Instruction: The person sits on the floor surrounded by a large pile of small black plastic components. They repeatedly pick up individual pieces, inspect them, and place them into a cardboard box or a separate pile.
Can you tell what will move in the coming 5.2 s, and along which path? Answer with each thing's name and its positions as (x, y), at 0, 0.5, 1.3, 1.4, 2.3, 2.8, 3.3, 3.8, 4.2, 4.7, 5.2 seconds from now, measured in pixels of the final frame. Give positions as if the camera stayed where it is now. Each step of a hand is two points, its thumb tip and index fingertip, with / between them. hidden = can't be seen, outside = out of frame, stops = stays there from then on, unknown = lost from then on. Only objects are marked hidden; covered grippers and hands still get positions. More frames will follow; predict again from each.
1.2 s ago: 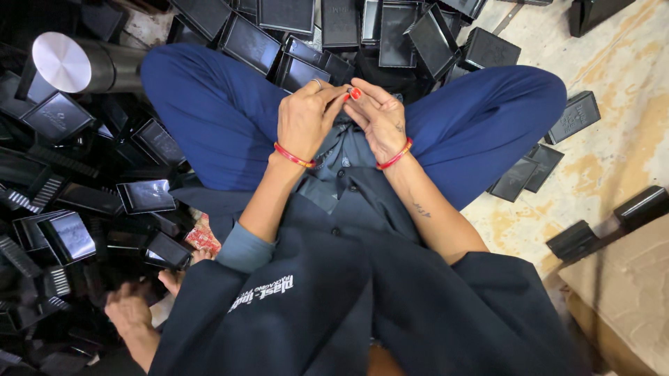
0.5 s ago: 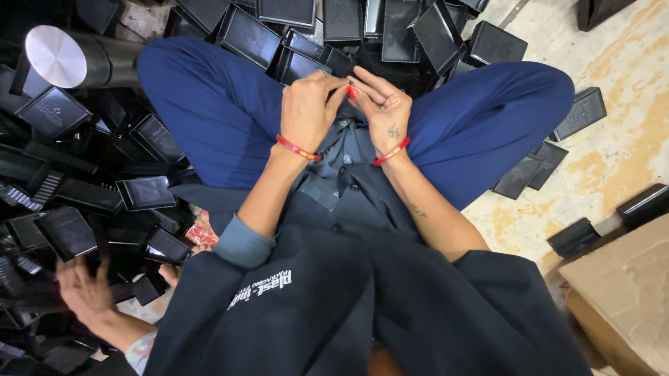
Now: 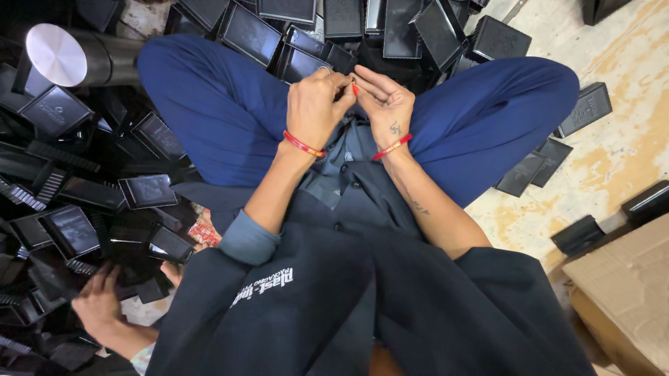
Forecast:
left hand: (352, 86)/(345, 82) (350, 79)/(349, 70) (351, 82)/(350, 73) (349, 84)/(349, 76) (356, 90)/(355, 75) (348, 86)/(351, 72) (345, 84)/(353, 73) (352, 82)/(355, 74) (350, 82)/(352, 72) (356, 85)/(356, 75) (364, 92)/(364, 78)
right hand: (357, 90)/(360, 68) (360, 82)/(360, 66) (365, 82)/(360, 68) (365, 83)/(358, 73) (366, 80)/(359, 73) (366, 81)/(359, 72) (364, 84)/(359, 72) (367, 83)/(362, 71) (366, 81)/(361, 71) (368, 82)/(363, 72) (371, 78)/(364, 60)

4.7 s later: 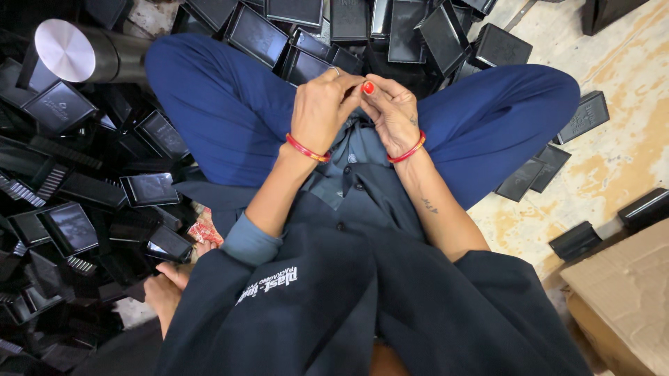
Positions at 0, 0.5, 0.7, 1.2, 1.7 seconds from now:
left hand: (361, 88)/(361, 78) (369, 95)/(370, 81) (365, 88)/(364, 65) (365, 93)/(361, 79) (308, 78)/(309, 71)

